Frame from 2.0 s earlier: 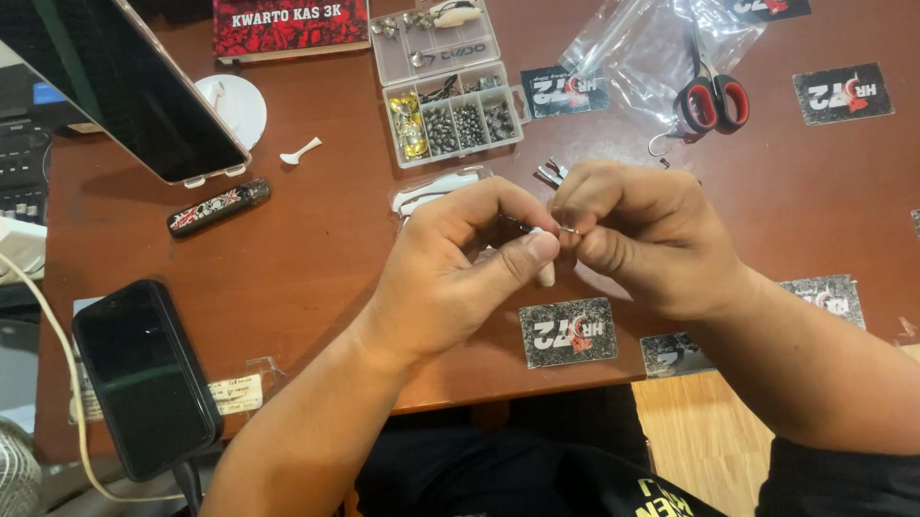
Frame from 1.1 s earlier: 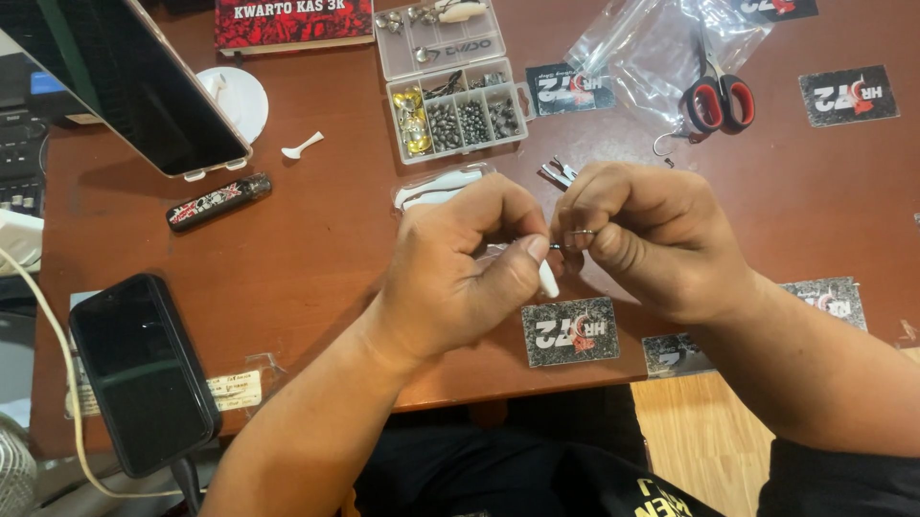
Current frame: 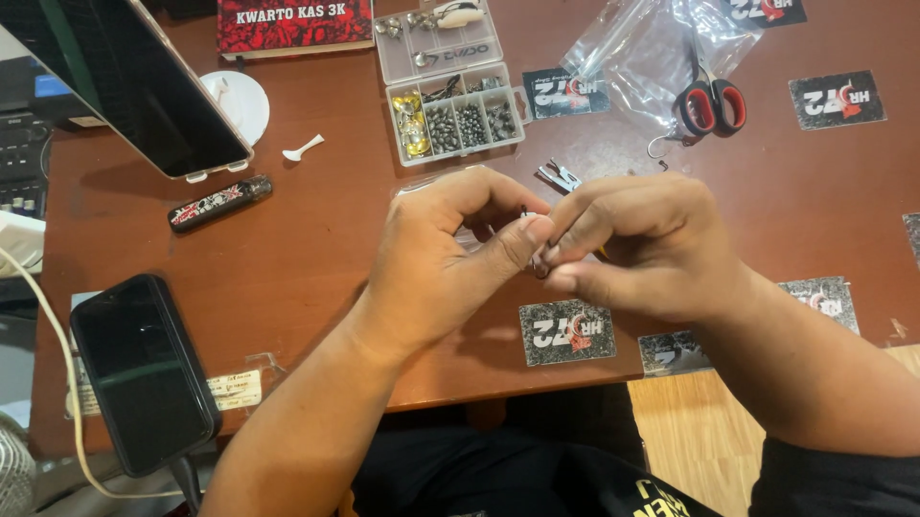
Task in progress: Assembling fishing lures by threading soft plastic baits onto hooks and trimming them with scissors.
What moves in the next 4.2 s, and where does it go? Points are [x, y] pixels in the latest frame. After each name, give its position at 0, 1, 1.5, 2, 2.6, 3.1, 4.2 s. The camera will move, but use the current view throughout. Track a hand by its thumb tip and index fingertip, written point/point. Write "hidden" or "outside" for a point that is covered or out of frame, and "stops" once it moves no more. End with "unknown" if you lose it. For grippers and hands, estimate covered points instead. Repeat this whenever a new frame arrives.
white soft plastic bait: [532, 230] [529, 228] [527, 238] [523, 264] [528, 256] [543, 217] [552, 204]
metal fishing hook: [539, 258] [548, 240] [546, 249] [537, 273] [538, 266] [557, 217] [565, 217]
left hand: [549, 222]/[545, 219] [537, 228]/[547, 217] [542, 222]/[561, 204] [538, 227]/[532, 205] [530, 216]/[519, 223] [539, 242]/[532, 217] [550, 222]/[537, 202]
right hand: [549, 287]/[563, 271] [559, 268]/[568, 245] [571, 257]/[554, 233] [555, 254]/[541, 236] [550, 238]/[553, 237] [577, 203]/[578, 207] [567, 236]/[575, 219]

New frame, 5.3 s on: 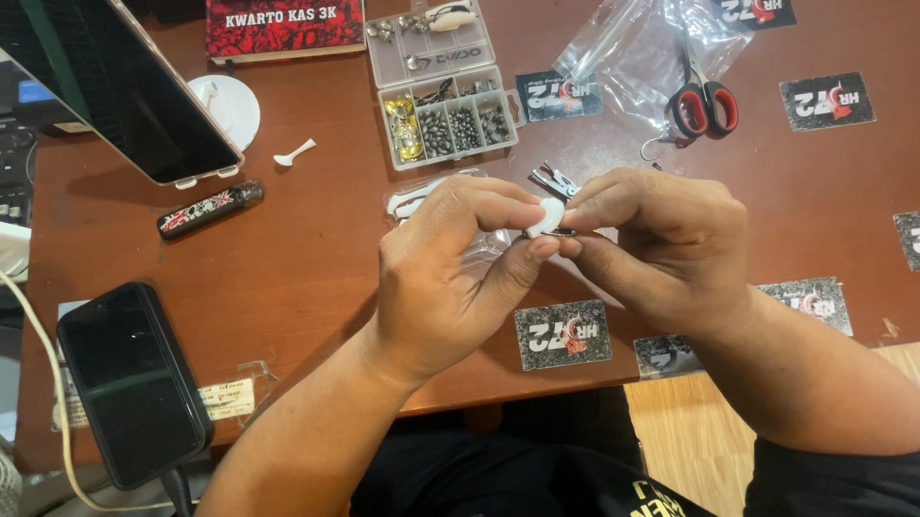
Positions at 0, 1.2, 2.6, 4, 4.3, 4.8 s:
white soft plastic bait: [548, 217] [555, 229] stops
left hand: [547, 241]/[533, 218] [549, 245]/[542, 225] [547, 243]/[552, 213] [544, 230]/[555, 246] stops
right hand: [552, 247]/[569, 229] [564, 246]/[585, 238] [565, 232]/[558, 208] stops

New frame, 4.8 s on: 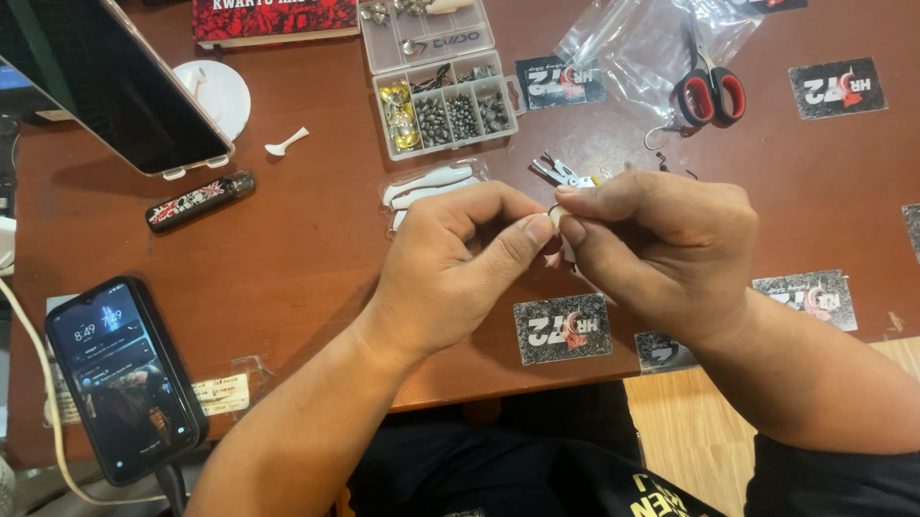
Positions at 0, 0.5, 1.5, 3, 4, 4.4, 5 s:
left hand: [550, 224]/[556, 239] [549, 219]/[550, 238] [546, 216]/[540, 239] [541, 206]/[537, 233] [534, 221]/[531, 228] [536, 219]/[534, 231] [537, 214]/[530, 235]
right hand: [564, 221]/[568, 202] [561, 216]/[563, 203] [563, 217]/[564, 206] [559, 205]/[567, 209] stops

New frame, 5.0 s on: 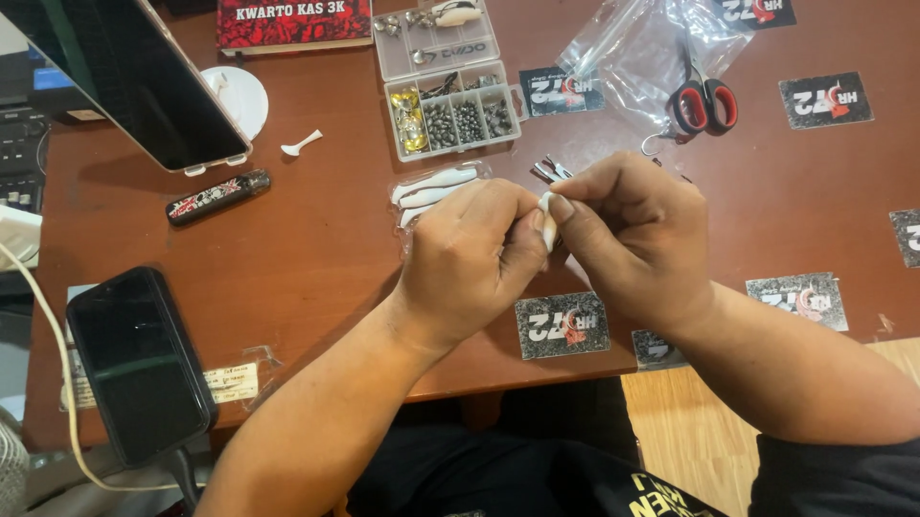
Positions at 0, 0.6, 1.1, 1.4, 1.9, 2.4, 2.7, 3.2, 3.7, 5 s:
left hand: [538, 209]/[531, 230] [535, 212]/[533, 228] [535, 217]/[531, 232] [530, 219]/[539, 227] [540, 218]/[543, 202] [547, 215]/[541, 211] [540, 214]/[539, 212] [530, 208]/[549, 193] [532, 200]/[534, 198] [546, 211]/[554, 205]
right hand: [556, 201]/[562, 204] [558, 204]/[559, 209] [556, 210]/[561, 215] [560, 205]/[559, 205] [568, 203]/[561, 193] [562, 209]/[569, 193] [568, 217]/[570, 186] [566, 228]/[563, 188] [573, 225]/[566, 189] [561, 210]/[570, 205]

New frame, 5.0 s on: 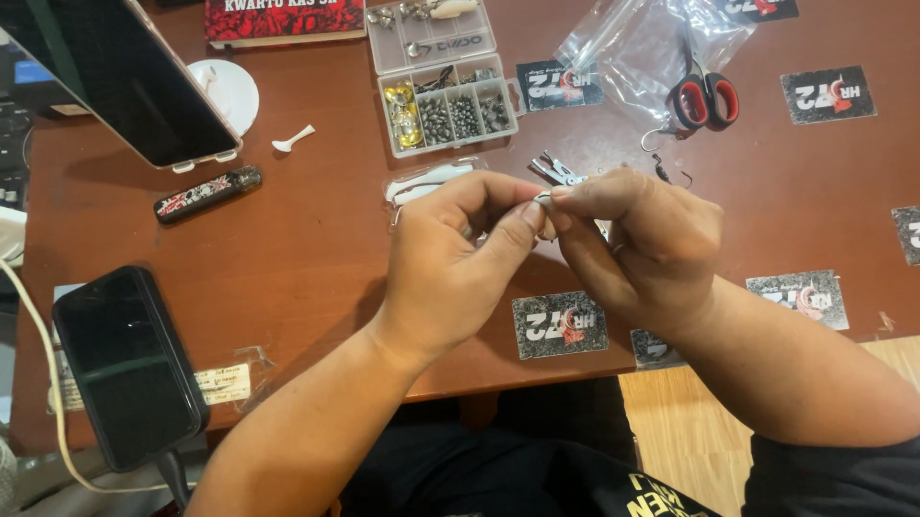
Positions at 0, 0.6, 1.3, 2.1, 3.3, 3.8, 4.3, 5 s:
white soft plastic bait: [546, 213] [538, 210] [530, 203] [534, 207] [540, 215] [540, 215] [536, 224] [530, 224]
metal fishing hook: [545, 198] [535, 195] [530, 193] [532, 190] [538, 198] [536, 197] [531, 208] [526, 214]
left hand: [538, 208]/[547, 202] [527, 204]/[539, 206] [521, 201]/[527, 202] [526, 202]/[531, 210] [538, 213]/[535, 218] [538, 212]/[542, 220] [531, 227]/[531, 232] [523, 227]/[527, 224]
right hand: [555, 207]/[563, 202] [547, 210]/[554, 204] [541, 210]/[548, 203] [541, 205]/[548, 198] [551, 217]/[562, 200] [554, 213]/[563, 201] [548, 225]/[553, 207] [550, 229]/[549, 216]

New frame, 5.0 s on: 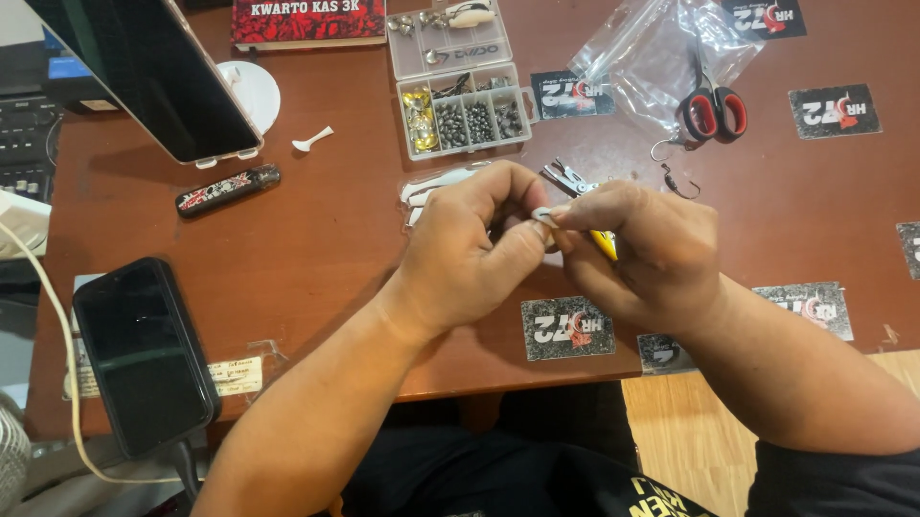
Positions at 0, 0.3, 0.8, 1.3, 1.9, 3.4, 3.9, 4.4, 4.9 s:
white soft plastic bait: [546, 224] [546, 224] [546, 222] [550, 225] [553, 229] [564, 220] [562, 219] stops
metal fishing hook: [543, 214] [543, 215] [541, 215] [546, 213] [549, 211] [566, 197] stops
left hand: [540, 226]/[544, 224] [536, 224]/[542, 223] [537, 222]/[540, 222] [543, 223]/[541, 218] [556, 222]/[545, 203] [546, 218]/[548, 197] [547, 220]/[541, 208] [549, 223]/[545, 217] [554, 228]/[544, 220]
right hand: [566, 230]/[565, 217] [562, 233]/[565, 219] [559, 232]/[562, 221] [570, 233]/[572, 221] [565, 233]/[571, 221] [575, 218]/[561, 192] [571, 221]/[550, 187] stops

